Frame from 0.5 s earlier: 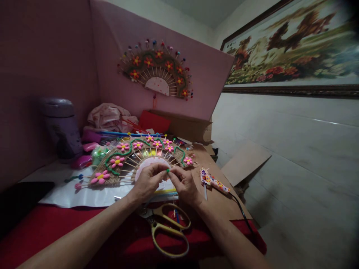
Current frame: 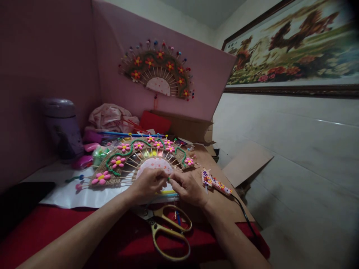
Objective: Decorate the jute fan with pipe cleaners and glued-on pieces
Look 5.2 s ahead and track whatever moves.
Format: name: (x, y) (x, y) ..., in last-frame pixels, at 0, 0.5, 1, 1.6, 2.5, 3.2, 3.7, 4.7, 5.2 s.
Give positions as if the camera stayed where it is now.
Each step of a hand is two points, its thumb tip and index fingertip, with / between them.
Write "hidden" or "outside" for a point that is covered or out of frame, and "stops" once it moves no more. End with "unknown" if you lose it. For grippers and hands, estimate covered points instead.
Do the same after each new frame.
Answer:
small green pipe cleaner piece: (169, 177) (170, 174) (166, 172) (168, 173) (167, 173) (169, 171) (169, 174) (170, 174) (170, 169)
left hand: (167, 181)/(168, 185) (172, 176)/(169, 177) (169, 170)/(164, 175) (168, 175)/(164, 178) (168, 172)/(164, 178) (172, 172)/(167, 176) (172, 177)/(170, 181) (170, 178)/(168, 182) (174, 171)/(171, 175)
right hand: (172, 182)/(170, 186) (173, 176)/(168, 181) (168, 182)/(165, 185) (175, 175)/(172, 175) (170, 180)/(169, 181) (171, 174)/(169, 178) (172, 177)/(170, 180) (172, 177)/(171, 183) (172, 172)/(170, 177)

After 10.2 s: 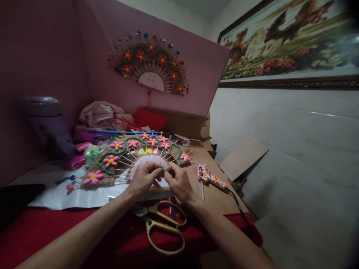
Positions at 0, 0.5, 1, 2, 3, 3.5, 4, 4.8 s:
small green pipe cleaner piece: (163, 170) (163, 170) (162, 173) (163, 173) (164, 173) (163, 172) (164, 176) (170, 166)
left hand: (165, 169)/(164, 173) (166, 170)/(163, 176) (164, 173)/(163, 178) (164, 175)/(164, 177) (167, 172)/(163, 174) (163, 167)/(162, 168) (85, 187)/(76, 187) (173, 165)/(169, 172)
right hand: (166, 172)/(167, 176) (166, 168)/(167, 172) (166, 175)/(163, 176) (164, 170)/(165, 175) (164, 172)/(164, 172) (166, 173)/(165, 173) (166, 177)/(164, 179) (173, 169)/(171, 167)

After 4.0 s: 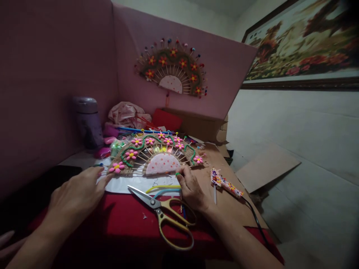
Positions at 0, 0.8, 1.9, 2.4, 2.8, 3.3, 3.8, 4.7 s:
small green pipe cleaner piece: (177, 174) (185, 165) (181, 170) (181, 169) (182, 167) (181, 166) (180, 166) (179, 170)
left hand: (112, 173)/(105, 172) (188, 165)/(183, 171) (185, 169)/(180, 177) (185, 168)/(181, 176) (184, 165)/(182, 169) (185, 168)/(183, 170) (181, 166)/(180, 170) (182, 172)/(179, 176)
right hand: (179, 175)/(178, 177) (187, 168)/(185, 166) (184, 171)/(180, 171) (185, 171)/(180, 170) (186, 167)/(183, 170) (183, 167)/(182, 172) (182, 169)/(179, 173) (181, 172)/(181, 178)

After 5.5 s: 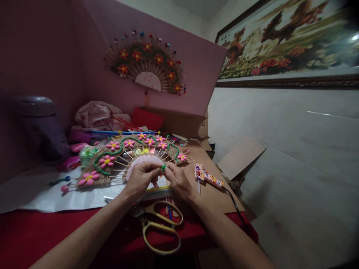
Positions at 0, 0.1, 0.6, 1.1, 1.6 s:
floral patterned hot glue gun: (207, 176) (207, 176) (207, 176) (204, 175) (198, 182)
right hand: (165, 168)/(166, 176) (165, 168)/(167, 175) (169, 165)/(169, 175) (206, 178)/(202, 171) (193, 187)/(194, 205)

